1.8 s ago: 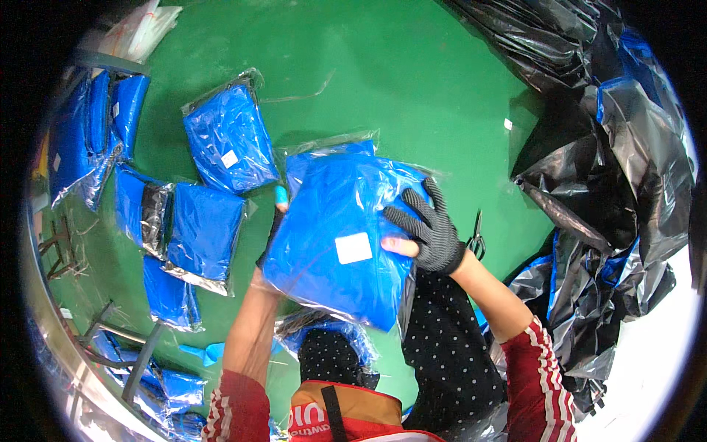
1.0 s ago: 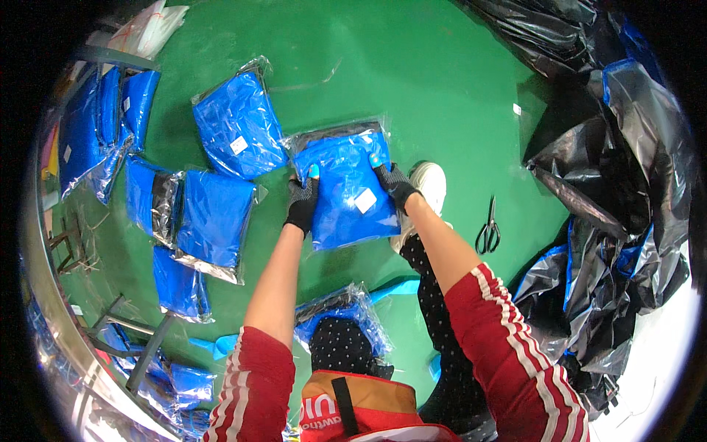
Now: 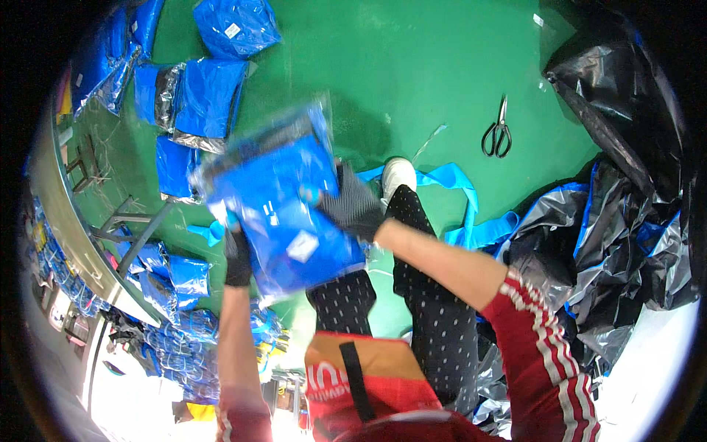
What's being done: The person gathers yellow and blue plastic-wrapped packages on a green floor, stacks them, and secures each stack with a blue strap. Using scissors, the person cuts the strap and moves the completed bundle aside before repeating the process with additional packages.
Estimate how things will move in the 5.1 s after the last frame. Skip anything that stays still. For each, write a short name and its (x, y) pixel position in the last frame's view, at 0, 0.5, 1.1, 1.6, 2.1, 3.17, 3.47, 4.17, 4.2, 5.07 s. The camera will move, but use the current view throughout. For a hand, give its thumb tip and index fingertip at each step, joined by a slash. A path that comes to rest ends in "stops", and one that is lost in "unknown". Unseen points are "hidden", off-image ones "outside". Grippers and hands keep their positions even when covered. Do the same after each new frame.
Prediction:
blue plastic-wrapped package: (285, 204) (322, 241) (318, 222) (316, 199) (319, 206) stops
blue plastic-wrapped package: (265, 138) (309, 203) (308, 199) hidden hidden hidden hidden hidden hidden hidden
blue plastic-wrapped package: (208, 103) (208, 103) (208, 103) (208, 103) (208, 103) (250, 122) (263, 106) (292, 91) (294, 102) (235, 157)
blue plastic-wrapped package: (158, 95) (158, 95) (158, 95) (158, 95) (158, 95) (161, 89) (153, 106) (235, 111) stops
left hand: (233, 220)/(247, 208) (298, 256)/(291, 255) (294, 253)/(280, 245) (292, 195)/(284, 196) (224, 144)/(201, 144) (171, 117)/(177, 109) (180, 125)/(175, 129) (303, 128)/(302, 117) (296, 129)/(297, 120) (246, 184)/(217, 161)
right hand: (302, 194)/(331, 164) (333, 239)/(355, 210) (350, 230)/(365, 204) (344, 171)/(354, 173) (313, 90)/(341, 70) (306, 107)/(316, 102) (336, 85)/(345, 80) (352, 108)/(356, 90) (353, 111)/(357, 93) (287, 133)/(313, 106)

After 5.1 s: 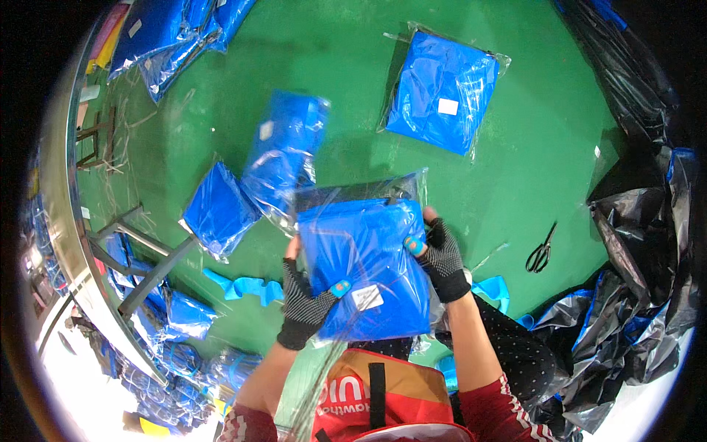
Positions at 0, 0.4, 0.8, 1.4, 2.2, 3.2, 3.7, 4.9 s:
blue plastic-wrapped package: (362, 263) (307, 224) (314, 149) (367, 216) (374, 201) (389, 318) (387, 298) (369, 293)
blue plastic-wrapped package: (285, 149) (285, 149) (323, 209) (361, 167) (385, 277) hidden hidden hidden
left hand: (347, 285)/(303, 239) (266, 225)/(236, 195) (268, 150)/(277, 142) (335, 214)/(326, 213) (323, 187)/(322, 177) (366, 330)/(355, 303) (372, 299)/(363, 278) (339, 303)/(326, 300)
right hand: (410, 243)/(425, 211) (346, 221)/(356, 188) (343, 136)/(355, 119) (390, 208)/(406, 193) (427, 185)/(424, 174) (392, 341)/(417, 323) (386, 327)/(421, 306) (410, 263)/(425, 256)

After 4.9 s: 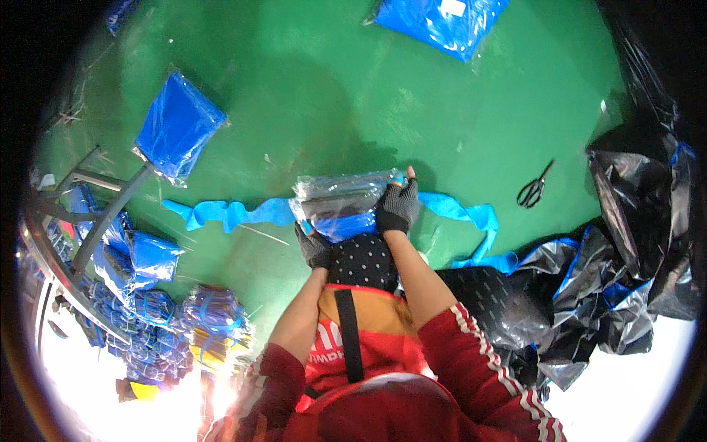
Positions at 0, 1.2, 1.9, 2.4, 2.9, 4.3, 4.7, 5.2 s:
blue plastic-wrapped package: (345, 210) (354, 242) stops
stack of blue wrapped packages: (345, 206) (350, 227) stops
light blue strap: (447, 207) (440, 205) (397, 181) (438, 253) (390, 241) (389, 236) (382, 188) (392, 200)
left hand: (311, 224)/(296, 221) (314, 329)/(314, 311) (414, 314)/(415, 289) (418, 371)/(421, 351) (386, 368)/(380, 362) (383, 316)/(388, 293) (372, 276)/(364, 270) (389, 319)/(385, 311)
right hand: (394, 177)/(410, 171) (424, 260)/(439, 237) (435, 287)/(431, 275) (536, 331)/(544, 318) (436, 279)/(445, 245) (457, 390)/(455, 380) (470, 187)/(462, 178) (364, 217)/(363, 218)

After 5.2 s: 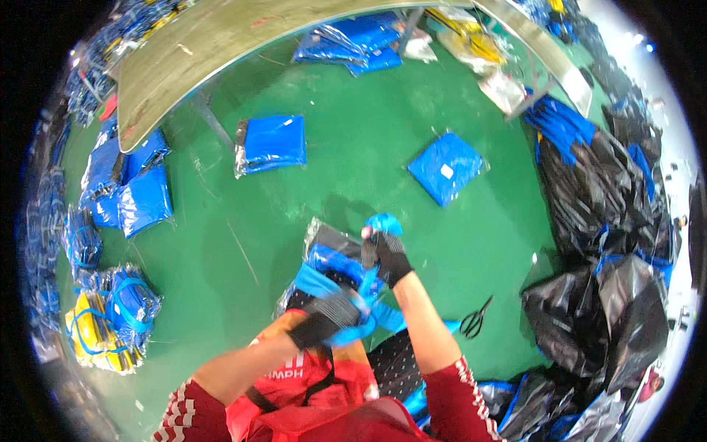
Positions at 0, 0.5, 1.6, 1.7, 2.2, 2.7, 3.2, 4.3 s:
stack of blue wrapped packages: (335, 265) (335, 265) (336, 295) (338, 297) (336, 291) (326, 300) (328, 297) (326, 282)
light blue strap: (359, 298) (340, 286) (340, 303) (341, 301) (339, 294) (332, 295) (332, 290) (339, 285)
left hand: (363, 310)/(358, 310) (305, 324)/(299, 315) (293, 343)/(286, 342) (294, 346)/(287, 345) (269, 335)/(263, 330) (263, 312)/(259, 309) (289, 307)/(279, 298) (283, 322)/(285, 310)
right hand: (372, 233)/(369, 237) (361, 219)/(367, 225) (381, 262)/(384, 263) (385, 266)/(390, 264) (381, 256)/(389, 258) (373, 248)/(379, 249) (362, 248)/(366, 252) (371, 296)/(382, 305)

